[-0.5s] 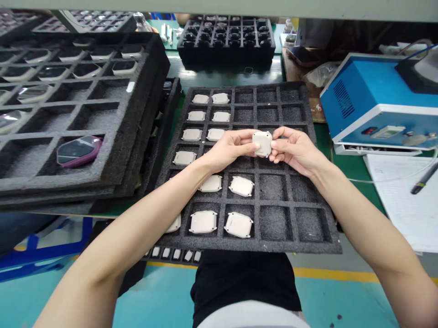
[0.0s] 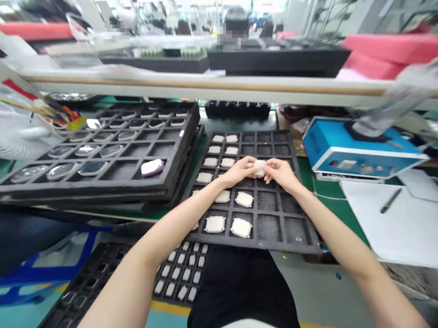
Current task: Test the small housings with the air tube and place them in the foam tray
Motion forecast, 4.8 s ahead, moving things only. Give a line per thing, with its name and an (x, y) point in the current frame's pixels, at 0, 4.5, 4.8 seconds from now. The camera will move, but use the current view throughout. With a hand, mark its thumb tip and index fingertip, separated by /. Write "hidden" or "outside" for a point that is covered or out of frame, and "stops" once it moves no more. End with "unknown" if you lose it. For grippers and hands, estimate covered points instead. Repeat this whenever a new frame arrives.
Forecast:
beige watch housing: (259, 168) (224, 179) (224, 179)
clear air tube: (332, 198) (337, 197) (323, 183)
right hand: (259, 167)/(263, 169) (350, 200)/(346, 199) (331, 182)/(325, 182)

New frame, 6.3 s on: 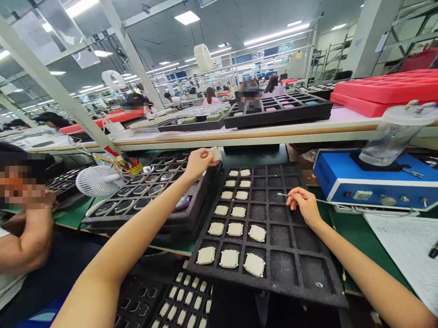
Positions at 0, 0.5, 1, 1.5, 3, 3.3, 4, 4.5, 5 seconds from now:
clear air tube: (325, 202) (334, 202) (317, 197) (316, 197) (315, 201) (314, 201) (333, 207) (330, 208) (329, 209)
beige watch housing: (215, 155) (268, 195) (266, 202) (265, 201) (274, 203) stops
left hand: (217, 154)/(218, 156) (272, 197)/(270, 195) (267, 195)/(270, 199) (271, 202)/(269, 201) (276, 209)/(277, 196) (275, 209)/(277, 197) (277, 210)/(276, 200) stops
right hand: (292, 193)/(291, 195) (293, 193)/(290, 191) (289, 197)/(287, 198) (289, 197)/(287, 199) (290, 200)/(288, 202) (290, 200)/(288, 202) (283, 200)/(282, 203) stops

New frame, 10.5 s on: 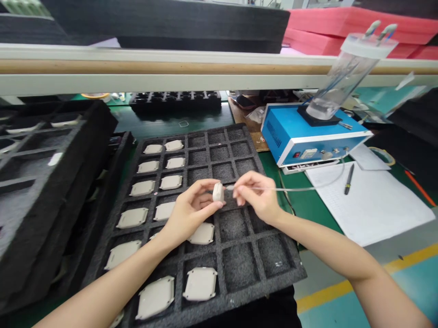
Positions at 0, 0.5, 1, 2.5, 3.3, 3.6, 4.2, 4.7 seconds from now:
clear air tube: (294, 190) (309, 189) (311, 189) (309, 188) (274, 187) (265, 188) (265, 188) (291, 183)
beige watch housing: (218, 193) (190, 170) (199, 205) hidden hidden hidden hidden hidden
beige watch housing: hidden outside hidden (199, 217) (219, 195) stops
left hand: (222, 201)/(219, 185) (193, 169)/(194, 168) (202, 202)/(205, 201) (203, 240)/(200, 191) (225, 208)/(222, 186) (225, 208)/(223, 186) (226, 208)/(224, 186) (228, 205)/(224, 186)
right hand: (238, 186)/(239, 187) (243, 178)/(243, 180) (241, 181)/(241, 182) (236, 186)/(237, 188) (234, 190)/(234, 193) stops

